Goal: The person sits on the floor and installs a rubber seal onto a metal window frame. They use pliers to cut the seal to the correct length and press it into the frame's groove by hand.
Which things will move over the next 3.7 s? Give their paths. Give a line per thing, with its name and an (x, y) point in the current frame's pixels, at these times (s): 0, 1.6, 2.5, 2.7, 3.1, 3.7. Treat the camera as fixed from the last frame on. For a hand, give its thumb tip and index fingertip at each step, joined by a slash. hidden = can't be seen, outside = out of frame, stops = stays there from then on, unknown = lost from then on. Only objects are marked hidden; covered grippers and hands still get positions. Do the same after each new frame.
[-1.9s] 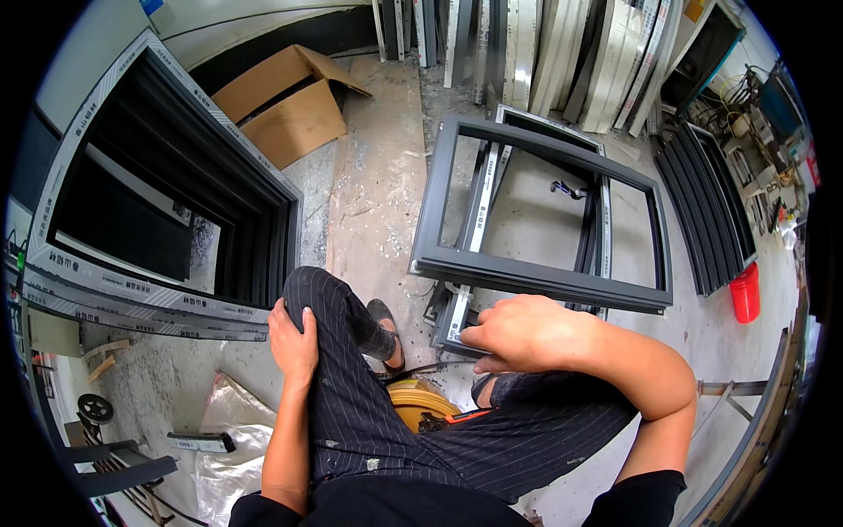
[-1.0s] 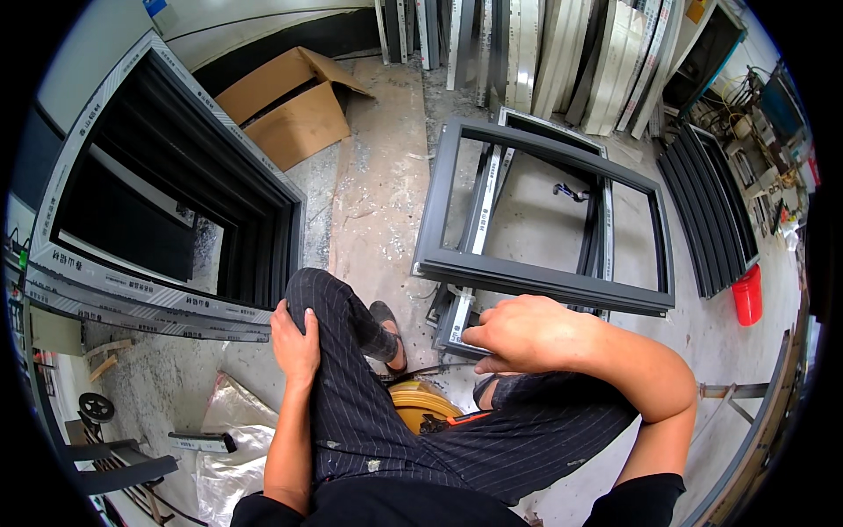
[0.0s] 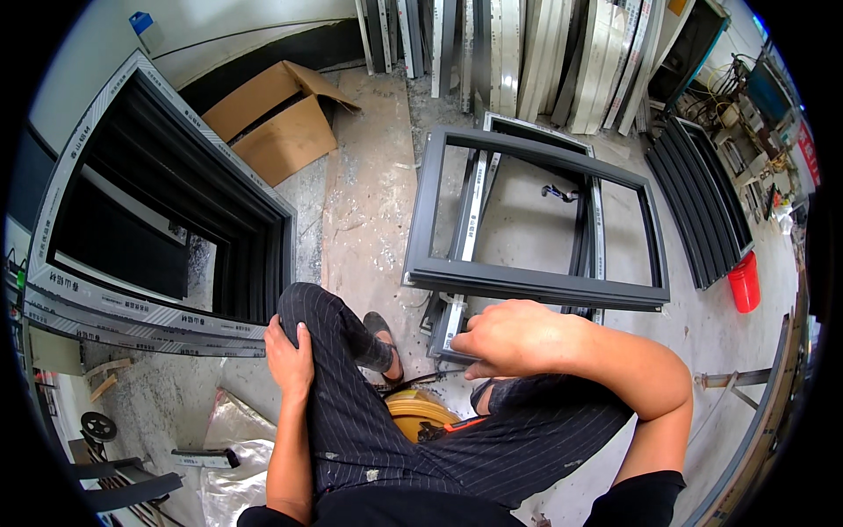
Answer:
right hand: (476, 377)/(478, 349) (480, 371)/(481, 349) (476, 372)/(480, 346) (475, 373)/(479, 347) (467, 306)/(484, 226) (494, 367)/(506, 342)

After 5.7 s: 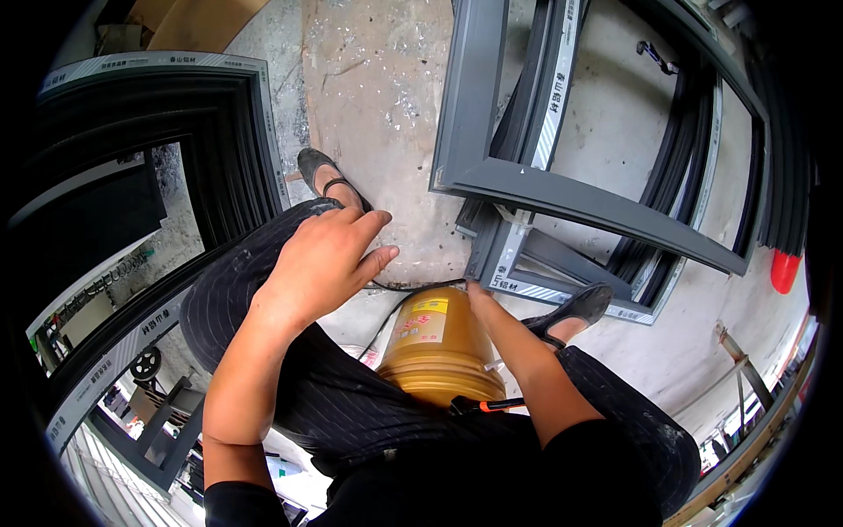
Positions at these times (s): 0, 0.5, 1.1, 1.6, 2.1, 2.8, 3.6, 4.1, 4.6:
black rubber seal strip: (421, 287) (375, 292) (383, 314) (371, 323) (476, 369) (477, 370) (466, 357) (470, 378) (466, 380)
orange-handled cutting pliers: (481, 406) (481, 406) (481, 406) (497, 391) (514, 398) (515, 389) (509, 394) stops
left hand: (389, 251)/(381, 221) (372, 252)/(344, 257) (362, 282)/(378, 284) (361, 276)/(398, 276) (462, 376)/(467, 367) (472, 371)/(474, 374) (459, 369)/(457, 360) (463, 386)/(458, 375) (460, 386)/(457, 378)
right hand: (458, 279)/(463, 283) (373, 302)/(380, 287) (454, 378)/(464, 360) (494, 401)/(493, 377) (489, 406)/(509, 391) (491, 396)/(507, 377) (489, 403)/(499, 385) (482, 405)/(498, 372) (487, 398)/(504, 376)

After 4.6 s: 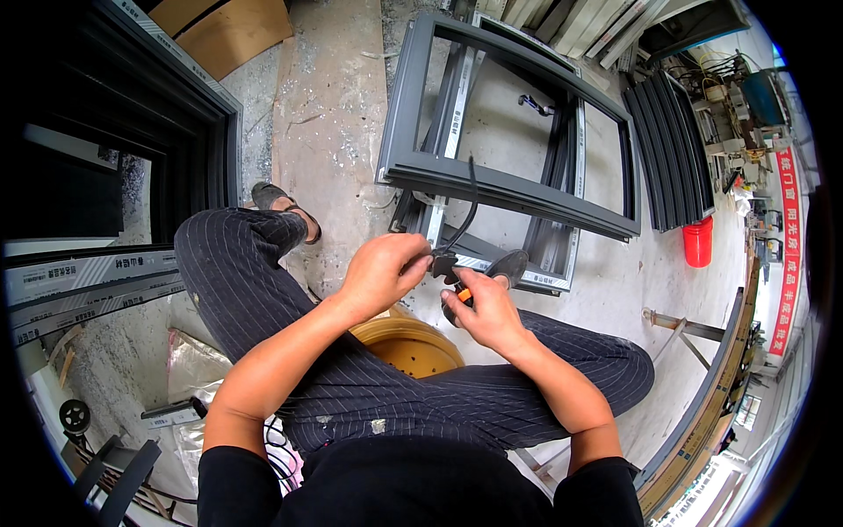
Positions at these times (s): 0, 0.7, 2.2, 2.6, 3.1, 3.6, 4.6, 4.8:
gray metal window frame: (519, 125) (519, 125) (513, 118) (506, 129) (493, 140) (500, 130) (487, 141) (487, 141)
black rubber seal strip: (429, 254) (405, 236) (363, 200) (363, 232) (350, 185) (378, 224) (379, 207) (403, 188)
orange-handled cutting pliers: (460, 289) (422, 351) (413, 348) stops
left hand: (426, 262)/(422, 257) (407, 234)/(409, 237) (354, 168)/(355, 173) (365, 157)/(366, 164) (351, 189)/(356, 202) (373, 175)/(379, 188) (359, 186)/(369, 186) (373, 179)/(375, 175)
right hand: (448, 295)/(456, 279) (420, 369)/(416, 346) (504, 180)/(509, 169) (505, 175)/(511, 184) (493, 198)/(500, 208) (511, 171)/(517, 180) (395, 242)/(396, 235) (433, 202)/(436, 192)

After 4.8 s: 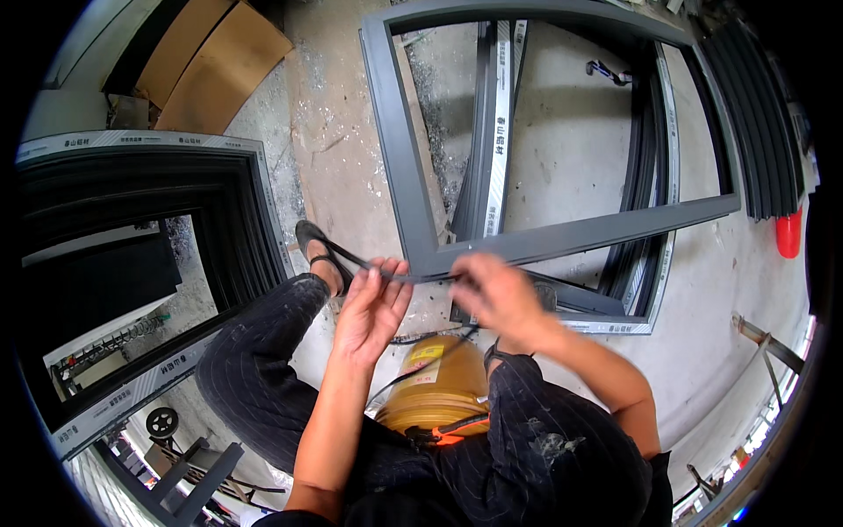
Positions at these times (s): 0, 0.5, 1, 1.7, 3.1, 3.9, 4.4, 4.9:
left hand: (374, 273)/(379, 261) (392, 255)/(390, 261) (402, 270)/(394, 263) (404, 269)/(397, 264) (382, 197)/(385, 197) (387, 172)/(381, 178) (391, 170)/(387, 178) (389, 160)/(387, 169)
right hand: (457, 292)/(462, 274) (436, 341)/(443, 330) (424, 328)/(432, 323) (428, 328)/(437, 323) stops

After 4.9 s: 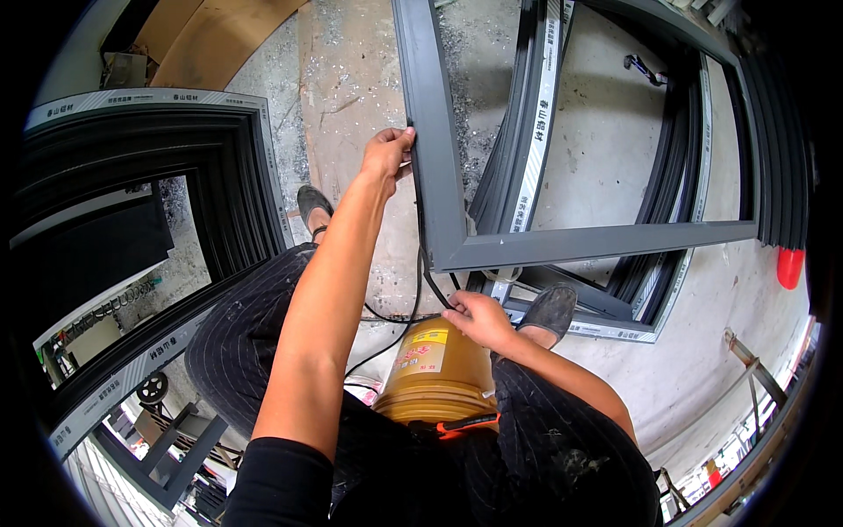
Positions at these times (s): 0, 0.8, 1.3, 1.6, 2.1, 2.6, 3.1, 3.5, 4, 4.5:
black rubber seal strip: (424, 257) (424, 259) (426, 261) (424, 264) (425, 266) (425, 265) (426, 274) (430, 275) (448, 271) (450, 271)
left hand: (415, 129)/(411, 139) (416, 163)/(426, 172) (419, 179)/(425, 186) (421, 190)/(423, 197) (421, 208)/(430, 212) (420, 225)/(428, 231) (424, 243)/(430, 249) (427, 255)/(430, 256) (426, 271)/(433, 269) (428, 266)/(434, 268)
right hand: (447, 314)/(454, 310) (446, 316)/(455, 310) (446, 315)/(454, 309) (445, 315)/(453, 308) (445, 316)/(454, 311) (445, 315)/(454, 311) (443, 316)/(452, 311) (453, 312)/(462, 308) (474, 282)/(477, 276) (472, 275)/(479, 282)

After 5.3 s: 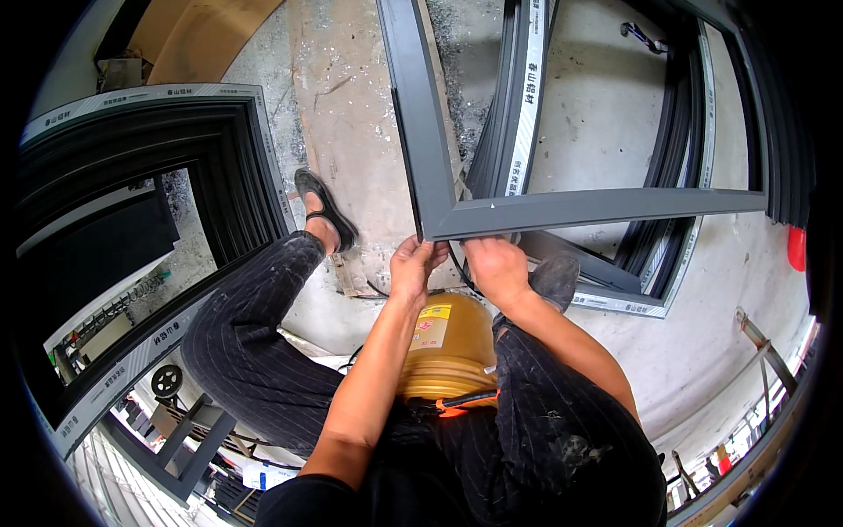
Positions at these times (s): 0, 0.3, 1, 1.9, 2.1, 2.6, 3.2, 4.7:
gray metal window frame: (573, 90) (573, 90) (559, 73) (540, 70) (541, 73) (542, 75) (539, 78) (549, 78)
black rubber seal strip: (450, 248) (459, 257) (467, 227) (576, 194) (582, 196) (582, 202) (581, 205) (611, 221)
left hand: (430, 237)/(435, 238) (436, 240)/(443, 236) (346, 166)/(349, 164) (355, 145)/(363, 147) (384, 154)/(390, 155) (405, 157)/(409, 162) (387, 156)/(399, 159) (382, 125)/(383, 131)
right hand: (473, 251)/(471, 243) (471, 250)/(470, 242) (553, 308)/(547, 293) (700, 219)/(702, 207) (699, 220)/(702, 209) (699, 216)/(701, 211) (699, 215)/(701, 213) (689, 280)/(697, 268)

